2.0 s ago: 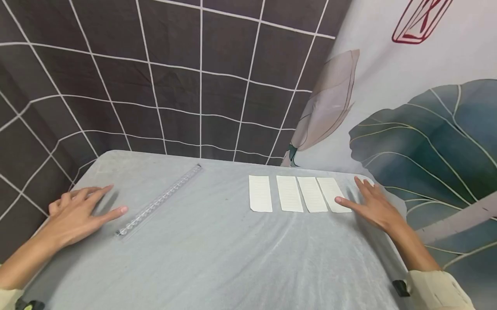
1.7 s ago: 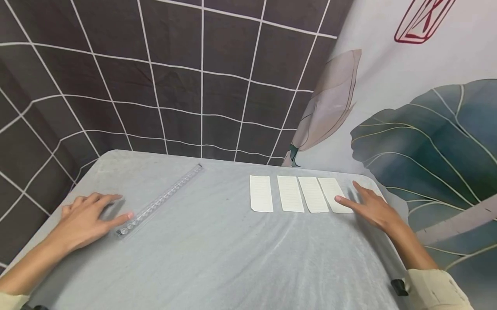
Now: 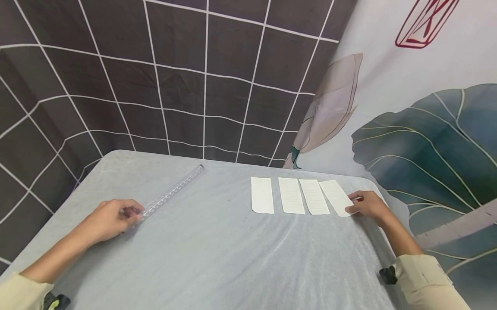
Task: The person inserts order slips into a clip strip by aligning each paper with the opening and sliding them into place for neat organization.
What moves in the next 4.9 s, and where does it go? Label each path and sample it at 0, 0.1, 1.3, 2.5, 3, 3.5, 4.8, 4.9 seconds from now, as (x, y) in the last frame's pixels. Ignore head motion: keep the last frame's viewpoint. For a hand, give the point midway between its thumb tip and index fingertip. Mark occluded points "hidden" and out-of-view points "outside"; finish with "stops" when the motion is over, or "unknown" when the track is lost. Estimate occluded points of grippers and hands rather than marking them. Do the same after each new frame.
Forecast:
white paper order slip: (337, 198) (337, 198) (338, 184) (289, 178) (278, 177) (264, 181) (224, 176) (221, 176)
right hand: (355, 205) (355, 204) (354, 188) (303, 177) (291, 175) (277, 180) (237, 175) (234, 175)

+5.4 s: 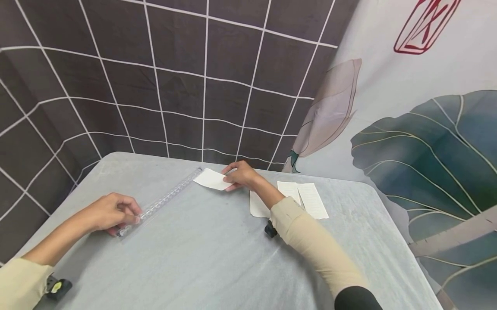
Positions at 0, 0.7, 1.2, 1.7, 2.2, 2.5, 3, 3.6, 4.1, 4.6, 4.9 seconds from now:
white paper order slip: (213, 180) (210, 182) (205, 184) (199, 192) (189, 202) (183, 206) (174, 214) (165, 224) (157, 231) (153, 236) (154, 237)
right hand: (225, 179) (218, 180) (212, 182) (206, 187) (194, 195) (188, 199) (181, 207) (170, 217) (163, 223) (159, 226) (164, 223)

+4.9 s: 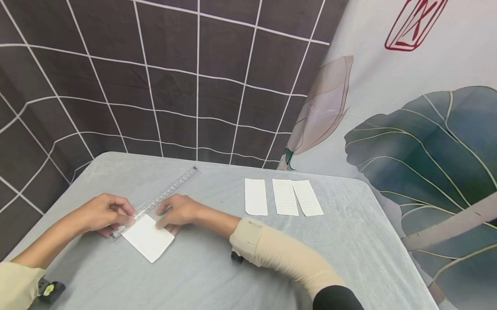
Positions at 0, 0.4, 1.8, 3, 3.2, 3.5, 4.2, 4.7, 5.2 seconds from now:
white paper order slip: (256, 196) (256, 196) (255, 197) (251, 189) (250, 185) (246, 180) (219, 177) (208, 176) (208, 178)
left hand: (133, 219) (135, 220) (151, 205) (153, 200) stops
right hand: (158, 223) (174, 218) (262, 196) (261, 187) (260, 182) (256, 177) (227, 174) (218, 175) (218, 174)

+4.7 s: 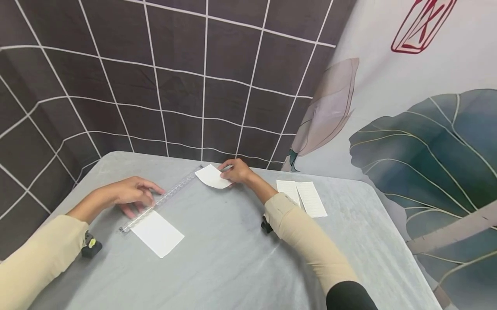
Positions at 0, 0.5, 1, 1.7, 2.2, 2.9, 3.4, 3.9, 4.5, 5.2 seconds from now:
white paper order slip: (213, 177) (213, 178) (207, 179) (198, 191) (188, 201) (179, 209) stops
right hand: (223, 175) (222, 175) (215, 174) (203, 184) (192, 192) (183, 201) (182, 201) (199, 200) (233, 201) (274, 198)

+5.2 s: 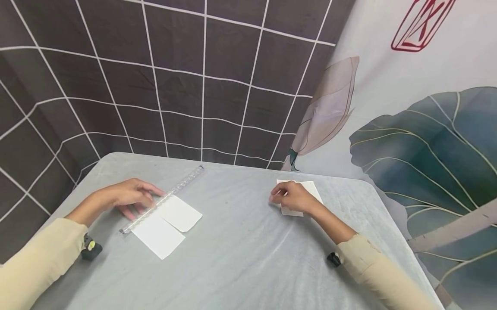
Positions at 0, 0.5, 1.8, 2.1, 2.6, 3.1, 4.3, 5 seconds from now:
white paper order slip: (290, 198) (289, 198) (287, 195) (285, 195) (279, 187) (259, 180) (217, 180) (210, 181)
right hand: (274, 198) (296, 197) (292, 193) (294, 190) (290, 183) (269, 176) (226, 177) (218, 176)

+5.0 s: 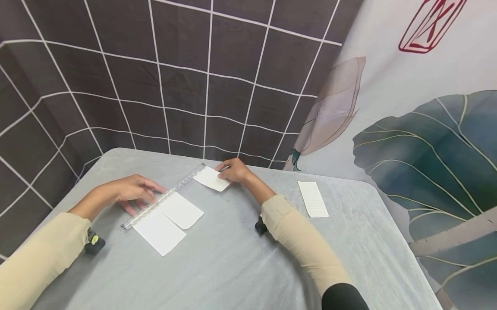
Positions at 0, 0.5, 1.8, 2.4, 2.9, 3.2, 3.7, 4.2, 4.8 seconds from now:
white paper order slip: (212, 179) (208, 183) (199, 194) stops
right hand: (220, 174) (214, 178) (207, 186) (241, 190) (281, 193) (304, 193) (322, 197) (323, 198) (316, 189)

